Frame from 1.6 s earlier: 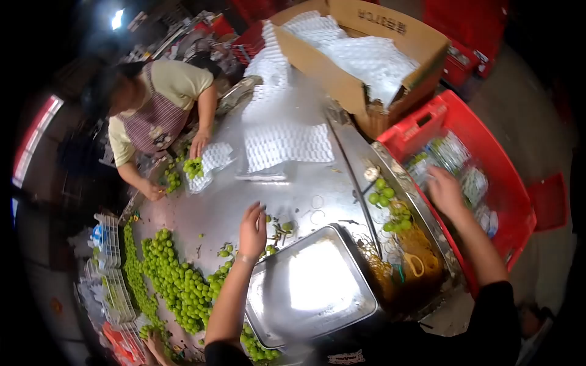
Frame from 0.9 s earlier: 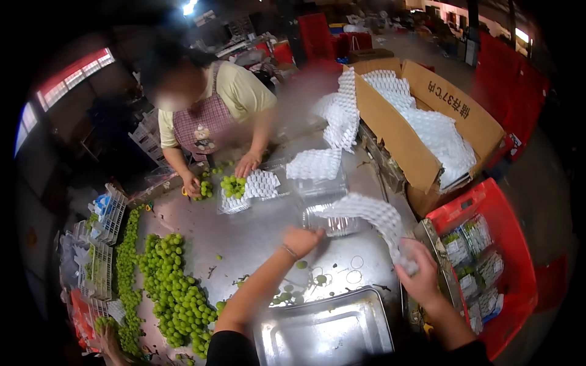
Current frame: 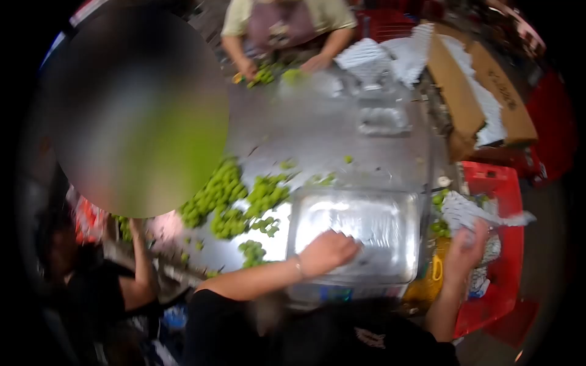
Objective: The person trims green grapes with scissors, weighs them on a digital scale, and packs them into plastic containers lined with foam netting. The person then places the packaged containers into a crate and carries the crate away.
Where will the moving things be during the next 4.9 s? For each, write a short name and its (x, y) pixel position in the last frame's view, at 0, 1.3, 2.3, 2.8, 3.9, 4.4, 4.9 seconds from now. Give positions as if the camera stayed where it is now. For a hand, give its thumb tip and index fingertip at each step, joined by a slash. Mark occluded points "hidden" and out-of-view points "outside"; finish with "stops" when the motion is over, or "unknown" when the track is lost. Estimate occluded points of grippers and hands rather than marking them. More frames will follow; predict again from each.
white foam net sheet: (474, 215) (324, 215) (357, 196) stops
clear plastic clamshell container: (362, 229) (326, 240) (352, 246) stops
large green grape bunch: hidden (178, 245) (343, 249) stops
small green grape cluster: hidden hidden hidden hidden (267, 227) (362, 317) (382, 253)
small green grape sprig: hidden hidden hidden hidden hidden (211, 257) (241, 251)
left hand: (348, 255)/(355, 249) (171, 248)/(180, 235) (321, 277)/(317, 255) (250, 252)/(244, 243) (261, 238)/(255, 232) (259, 252)/(253, 241) (239, 252)/(238, 256)
right hand: (462, 227)/(472, 215) (316, 283)/(313, 272) (358, 244)/(363, 230) (381, 263)/(380, 248) (346, 300)/(339, 291) (370, 296)/(342, 299) (429, 271)/(420, 250)

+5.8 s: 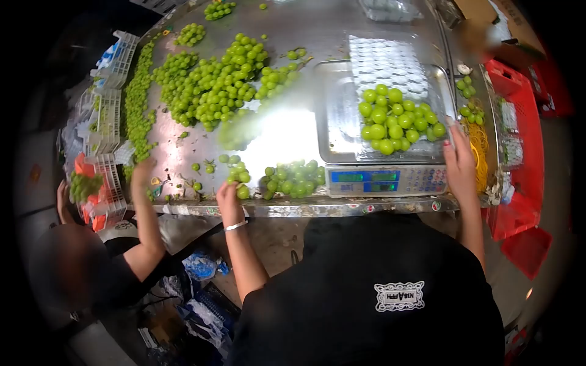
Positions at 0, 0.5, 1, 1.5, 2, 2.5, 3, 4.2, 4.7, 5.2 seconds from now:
small green grape sprig: (237, 176) (225, 161) hidden hidden hidden hidden hidden hidden hidden hidden
medium green grape bunch: (238, 131) (238, 131) (256, 151) (262, 157) (263, 155) (261, 156) (262, 156) (249, 157) stops
trimmed green grape cluster: hidden hidden hidden hidden hidden hidden hidden (431, 182) (427, 129) (427, 129)
yellow and green scissors: hidden hidden hidden (478, 160) (295, 171) (267, 166) (276, 165) (471, 156) stops
left hand: (236, 182)/(240, 178) (255, 158)/(249, 154) (258, 157)/(253, 145) (264, 120)/(257, 112) (253, 166)/(242, 150) (251, 163)/(241, 149) (251, 163)/(240, 149) (401, 174)/(407, 146) (283, 181)/(289, 162) (265, 166)/(268, 147)
right hand: (448, 143)/(452, 125) (464, 144)/(460, 129) (473, 164)/(476, 153) (486, 161)/(491, 145) (303, 155)/(297, 160) (255, 156)/(270, 172) (261, 159)/(277, 170) (476, 163)/(442, 147) (510, 150)/(491, 126) (452, 137)/(452, 114)

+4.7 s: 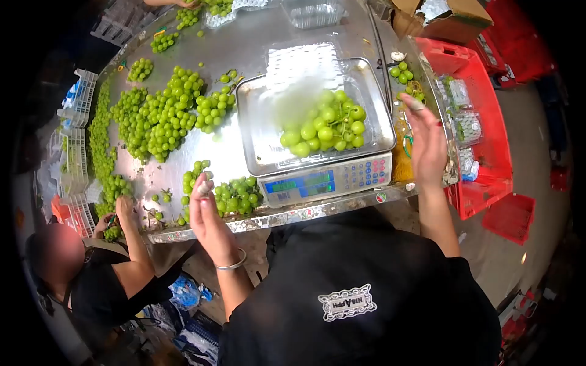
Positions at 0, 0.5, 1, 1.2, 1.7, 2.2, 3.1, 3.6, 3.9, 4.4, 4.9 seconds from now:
small green grape cluster: (350, 116) (350, 115) (350, 114) (354, 116) (225, 121) (192, 206) (174, 202) hidden hidden hidden hidden
trimmed green grape cluster: (346, 124) (346, 124) (398, 106) (422, 123) (345, 123) stops
yellow and green scissors: (407, 144) (407, 144) (407, 144) (407, 144) (407, 144) (407, 144) (429, 148) (417, 145) (418, 146) (410, 140) (413, 144)
left hand: (203, 199)/(208, 182) (188, 188)/(191, 172) (329, 119)/(337, 106) (348, 113)/(358, 101) (217, 120)/(214, 99) (174, 210)/(185, 187) (176, 201)/(173, 194) (207, 185)/(201, 176) (203, 209)/(197, 211) (271, 141)/(262, 140) (183, 157)/(192, 152)
right hand: (436, 119)/(410, 101) (364, 124)/(356, 100) (422, 112)/(417, 103) (448, 122)/(443, 117) (362, 97)/(351, 85) (416, 109)/(413, 99) (421, 139)/(421, 134) (413, 144)/(419, 136) (415, 145)/(422, 135) (411, 145)/(417, 133) (421, 138)/(427, 122)

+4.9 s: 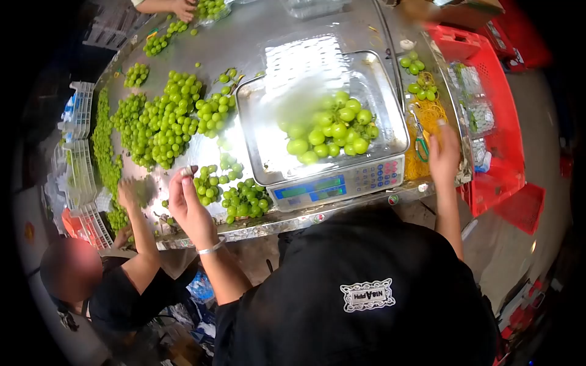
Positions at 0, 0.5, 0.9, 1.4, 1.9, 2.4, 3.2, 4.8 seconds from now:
white foam net sheet: (307, 66) (307, 66) (315, 84) (327, 136) (291, 155) (337, 157) (352, 163) (502, 141)
clear plastic clamshell container: (325, 124) (325, 124) (325, 122) (331, 143) (296, 156) (343, 156) (348, 160) (499, 140)
left hand: (186, 179)/(194, 172) (207, 188)/(214, 179) (222, 170)/(245, 159) (291, 177)/(286, 167) (252, 109)/(257, 108) (326, 105)/(321, 92) (358, 128)/(352, 113) (380, 87)/(368, 76)
right hand: (435, 138)/(442, 122) (323, 130)/(313, 91) (377, 30)/(344, 49) (385, 150)/(386, 154) (438, 110)/(439, 108) (442, 108)/(444, 110) (434, 116)/(436, 115) (509, 163)/(509, 155)

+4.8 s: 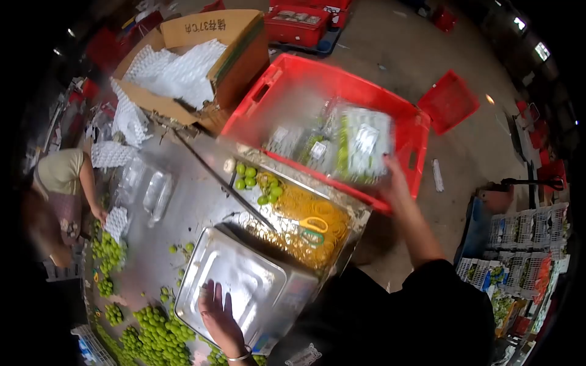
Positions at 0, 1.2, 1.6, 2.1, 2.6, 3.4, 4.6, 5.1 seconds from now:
clear clamshell with grapes and foam net: (111, 240) (147, 270) (150, 262) (152, 287) (224, 292) (224, 292) (231, 309) (258, 315)
left hand: (206, 317)/(207, 287) (133, 294)/(133, 296) (146, 290)/(147, 294) (169, 314)/(170, 315) outside outside/(217, 357) (229, 350)/(225, 347) (200, 317)/(205, 310)
right hand: (383, 164)/(380, 150) (152, 248)/(159, 229) (173, 246)/(172, 247) (221, 272)/(215, 272) (273, 245)/(268, 246) (237, 293)/(231, 268) (270, 316)/(278, 321) (281, 214)/(280, 213)

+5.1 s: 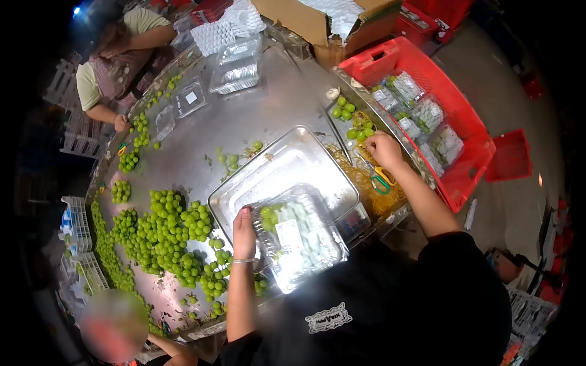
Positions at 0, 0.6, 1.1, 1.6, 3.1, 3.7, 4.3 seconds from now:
clear clamshell with grapes and foam net: (298, 236) (295, 233) (371, 125) (380, 77) hidden hidden hidden
clear plastic clamshell container: (236, 70) (236, 70) (236, 70) (236, 70) (251, 84) (262, 161) (280, 219)
white foam net sheet: hidden hidden hidden hidden outside outside (251, 189)
left hand: (242, 209)/(249, 206) (243, 220)/(246, 228) (273, 189)/(280, 160) (233, 91)/(230, 81) (246, 99)/(247, 95) (258, 190)/(267, 170) (276, 251)/(272, 240)
right hand: (371, 147)/(371, 147) (320, 187)/(330, 190) (404, 132)/(388, 126) (383, 55)/(383, 54) outside outside (282, 231)/(272, 222)

